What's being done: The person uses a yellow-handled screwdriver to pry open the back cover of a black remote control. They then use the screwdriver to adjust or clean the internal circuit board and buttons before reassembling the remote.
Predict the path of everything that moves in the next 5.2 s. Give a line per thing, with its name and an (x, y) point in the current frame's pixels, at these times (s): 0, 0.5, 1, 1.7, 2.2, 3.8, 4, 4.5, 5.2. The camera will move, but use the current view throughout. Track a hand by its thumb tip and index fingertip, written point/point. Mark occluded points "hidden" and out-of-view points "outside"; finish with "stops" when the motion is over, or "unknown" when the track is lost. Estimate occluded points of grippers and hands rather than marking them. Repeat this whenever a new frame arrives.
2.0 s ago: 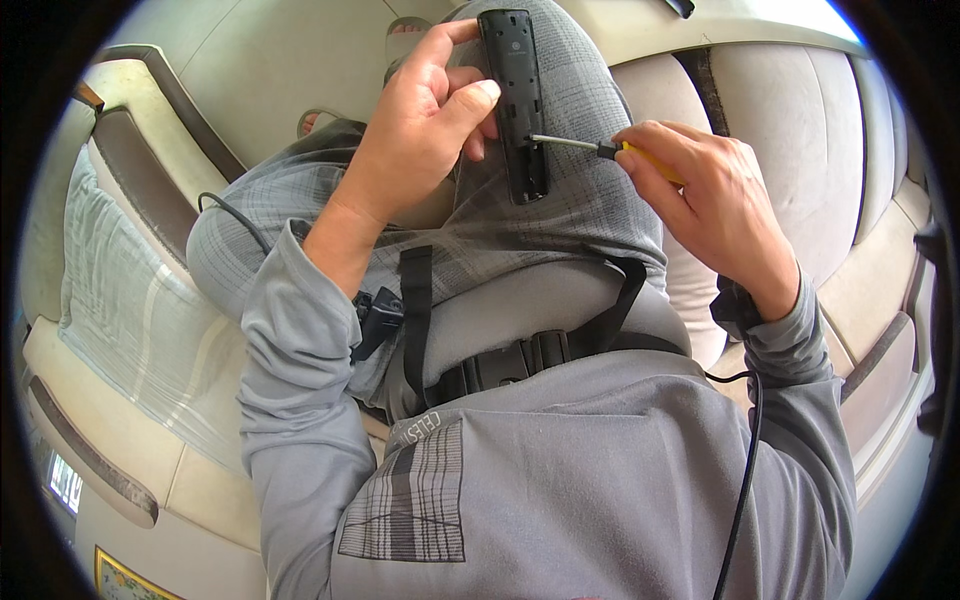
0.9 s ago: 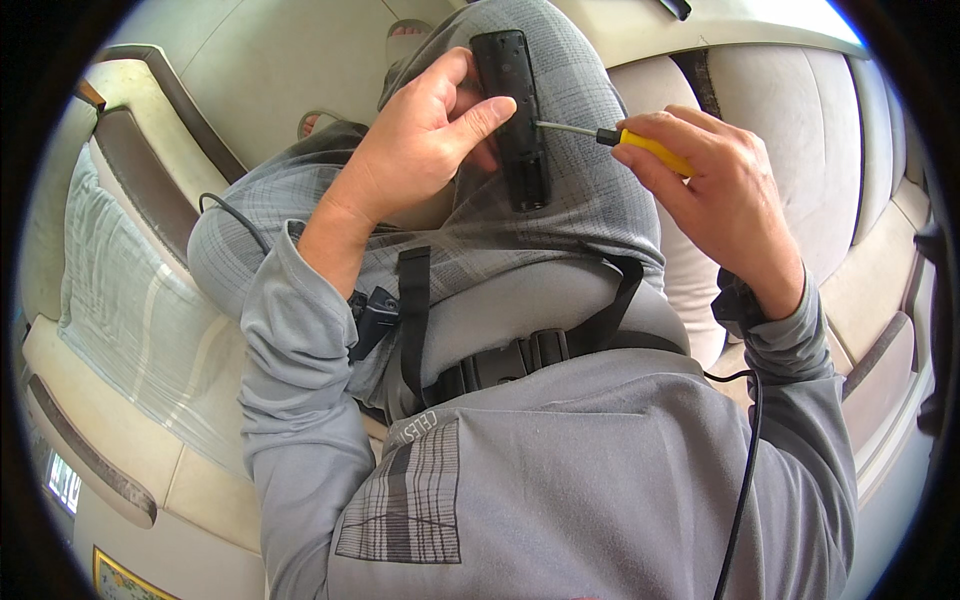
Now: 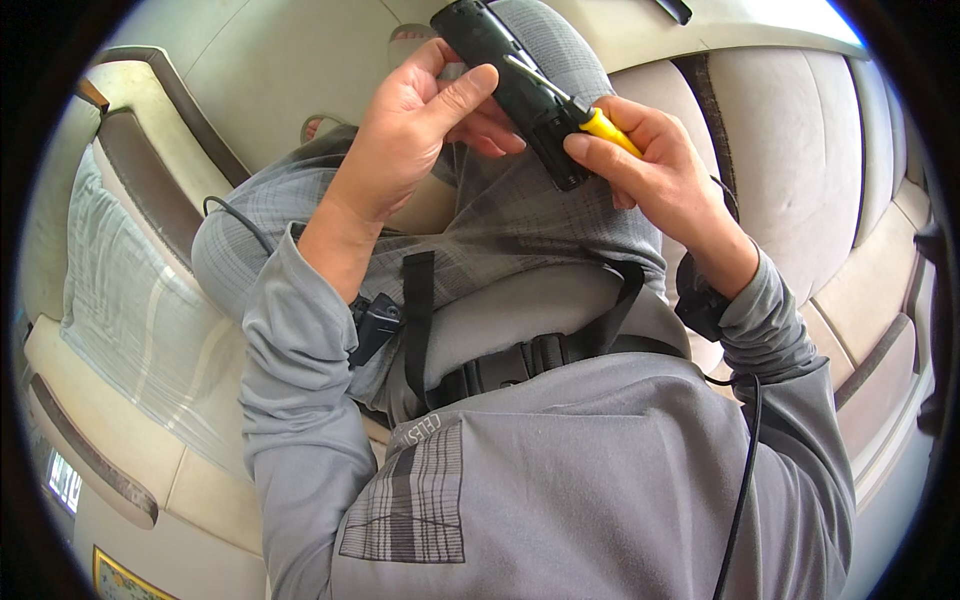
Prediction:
black remote control: (518, 90) (522, 94) (526, 83) (501, 66) (498, 57) (526, 83) (527, 89) (526, 91) (548, 126)
yellow-handled screwdriver: (582, 115) (577, 114) (581, 107) (584, 92) (591, 85) (596, 62) (594, 66) (586, 74) (585, 70)
left hand: (491, 71)/(502, 61) (490, 95)/(516, 74) (493, 83)/(524, 69) (476, 58)/(531, 62) (494, 69)/(528, 69) (522, 133)/(543, 81) (526, 133)/(545, 86) (524, 103)/(547, 93) (523, 123)/(546, 157)
right hand: (569, 148)/(585, 159) (569, 146)/(580, 162) (571, 139)/(574, 159) (573, 131)/(582, 155) (577, 124)/(589, 147) (564, 96)/(560, 99) (566, 95)/(559, 99) (553, 108)/(547, 113) (553, 92)/(559, 121)

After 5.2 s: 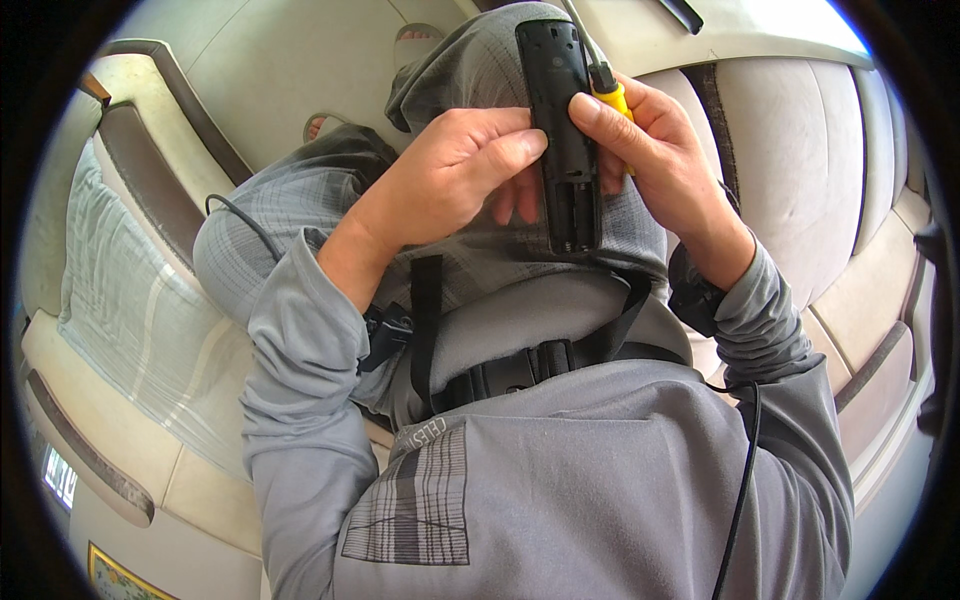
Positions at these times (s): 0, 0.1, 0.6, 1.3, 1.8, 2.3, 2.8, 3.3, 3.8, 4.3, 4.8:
black remote control: (564, 135) (565, 137) (563, 135) (556, 121) (488, 91) (548, 99) (532, 105) (409, 152) (395, 162) (325, 148) (137, 83)
yellow-handled screwdriver: (603, 81) (603, 80) (603, 78) (603, 74) (560, 94) (631, 83) (626, 73) (482, 46) (464, 66) (318, 45) hidden
left hand: (540, 132)/(560, 165) (539, 132)/(563, 165) (538, 132)/(567, 155) (530, 137)/(567, 142) (506, 128)/(552, 86) (536, 92)/(573, 146) (532, 112)/(552, 100) (405, 114)/(497, 141) (150, 100)/(197, 71) unknown
right hand: (571, 102)/(575, 130) (572, 102)/(563, 118) (578, 92)/(571, 128) (575, 102)/(564, 109) (572, 101)/(523, 90) (627, 53)/(583, 54) (619, 47)/(562, 40) (442, 24)/(428, 60) (424, 46)/(435, 82) (248, 44)/(282, 82) unknown

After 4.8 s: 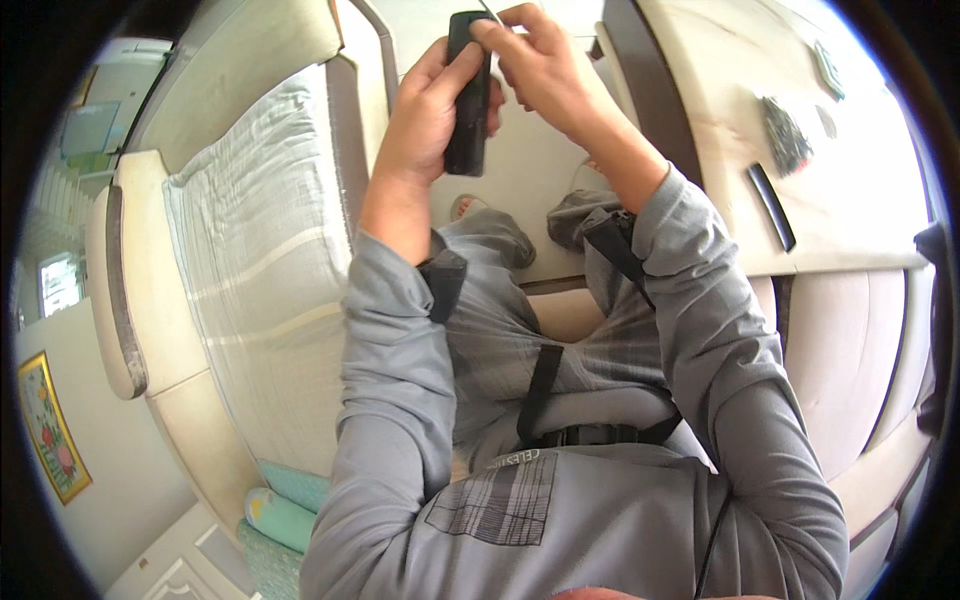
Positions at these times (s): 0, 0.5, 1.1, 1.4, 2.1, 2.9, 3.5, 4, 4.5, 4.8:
black remote control: (470, 94) (449, 92) (461, 91) (464, 87) (472, 85) (472, 85) (468, 84) (466, 75) (570, 291) (536, 222)
yellow-handled screwdriver: (510, 36) (513, 53) (523, 61) (522, 64) (536, 85) (540, 77) (534, 73) (534, 68) (619, 310) (598, 276)
left hand: (473, 46)/(492, 55) (437, 56)/(458, 51) (441, 57)/(473, 58) (450, 59)/(471, 58) (486, 73)/(484, 71) (485, 72)/(491, 77) (481, 69)/(488, 74) (486, 62)/(486, 59) (575, 304)/(569, 269) (552, 231)/(546, 200)
right hand: (491, 21)/(493, 33) (502, 60)/(487, 36) (526, 70)/(510, 55) (525, 66)/(507, 55) (535, 76)/(526, 92) (528, 78)/(520, 65) (513, 72)/(510, 56) (519, 73)/(519, 60) (618, 309)/(600, 318) (586, 252)/(565, 257)

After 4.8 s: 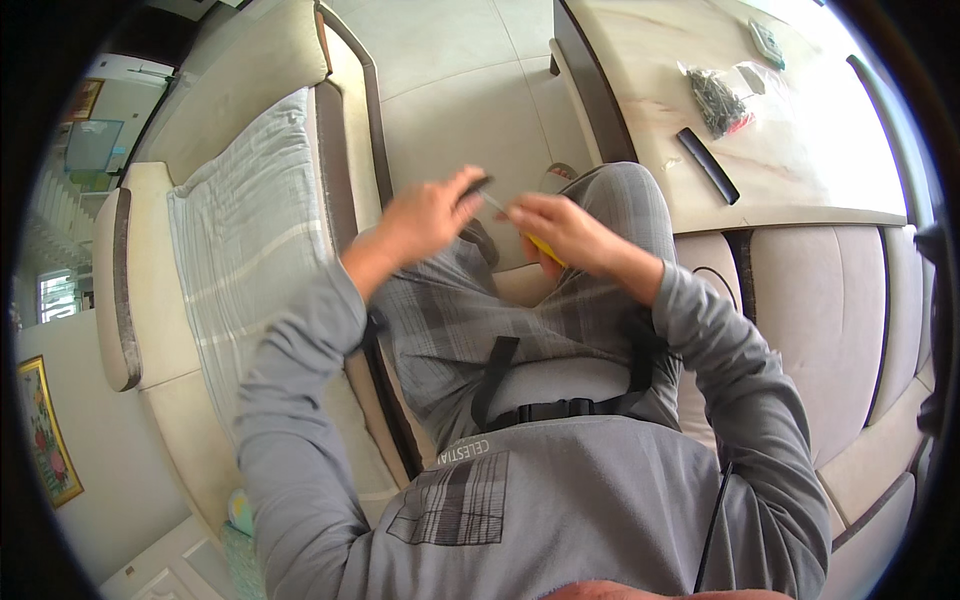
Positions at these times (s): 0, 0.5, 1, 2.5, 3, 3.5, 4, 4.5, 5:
black remote control: (470, 192) (388, 302) (469, 257) (471, 254) (468, 274) (467, 274) (467, 267) (474, 263) (479, 263)
yellow-handled screwdriver: (528, 234) (539, 253) (528, 231) (530, 235) (527, 239) (530, 239) (531, 240) (532, 234) (538, 238)
left hand: (482, 197)/(479, 175) (400, 301)/(414, 270) (451, 208)/(494, 213) (489, 235)/(501, 224) (455, 222)/(511, 226) (441, 223)/(512, 224) (449, 221)/(506, 218) (467, 227)/(492, 218) (488, 241)/(491, 222)
right hand: (513, 210)/(499, 223) (533, 253)/(523, 257) (535, 239)/(522, 226) (531, 245)/(531, 226) (530, 247)/(529, 232) (531, 249)/(531, 236) (531, 253)/(531, 234) (533, 246)/(527, 224) (538, 256)/(533, 237)

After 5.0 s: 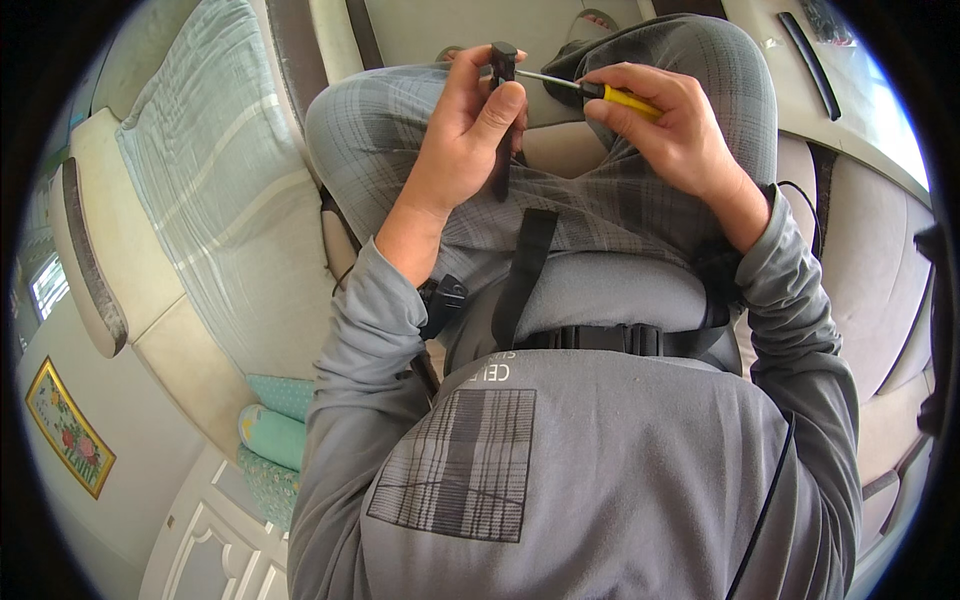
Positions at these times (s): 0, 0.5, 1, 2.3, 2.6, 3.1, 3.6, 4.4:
black remote control: (504, 120) (505, 128) (506, 131) (489, 131) (484, 130) (494, 127) stops
left hand: (520, 88)/(521, 62) (515, 89)/(529, 69) (485, 79)/(547, 72) (441, 58)/(543, 58) (434, 58)/(535, 54) (459, 61)/(537, 54) (471, 68)/(535, 56) (451, 58)/(536, 50)
right hand: (596, 116)/(588, 88) (594, 108)/(579, 77) (593, 103)/(578, 70) (590, 102)/(575, 77) (588, 99)/(576, 70) (590, 105)/(577, 70) (584, 115)/(574, 80) (589, 102)/(582, 87)

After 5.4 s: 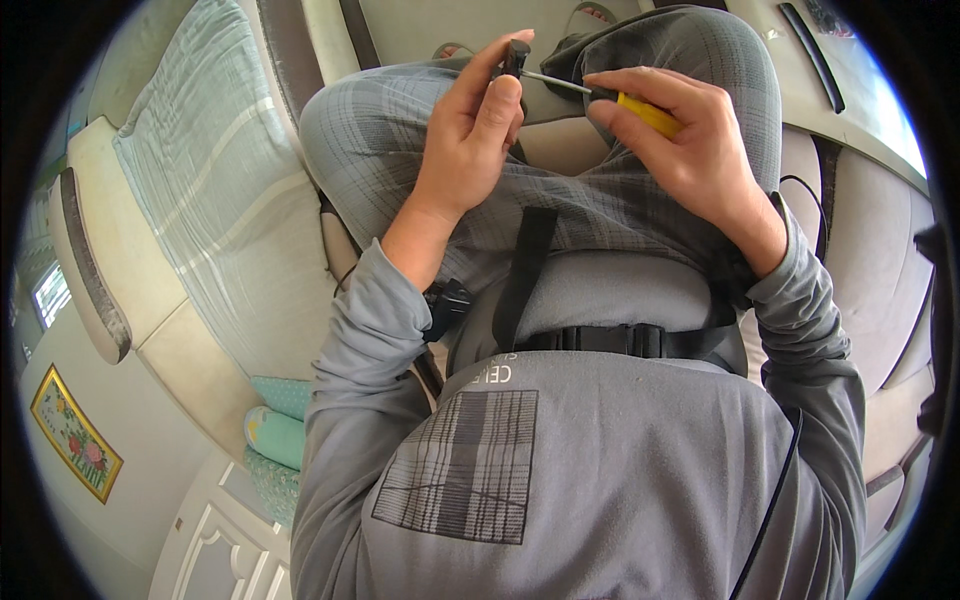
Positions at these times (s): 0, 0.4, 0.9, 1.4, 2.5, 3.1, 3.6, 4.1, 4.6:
black remote control: (507, 87) (495, 71) (487, 74) (476, 124) stops
yellow-handled screwdriver: (609, 97) (591, 92) (586, 84) (587, 102) (566, 111) (555, 111) (559, 104) (591, 107) (586, 111)
left hand: (515, 80)/(528, 39) (492, 69)/(516, 37) (481, 67)/(513, 35) (421, 49)/(535, 46) (446, 51)/(504, 41) (442, 70)/(496, 54) (409, 60)/(510, 72) (405, 56)/(510, 33) (408, 55)/(514, 35)
right hand: (602, 99)/(591, 78) (585, 106)/(605, 92) (580, 97)/(593, 80) (589, 113)/(582, 89) (576, 125)/(556, 93) (548, 128)/(578, 116) (556, 127)/(570, 100) (586, 126)/(593, 103) (577, 131)/(584, 102)

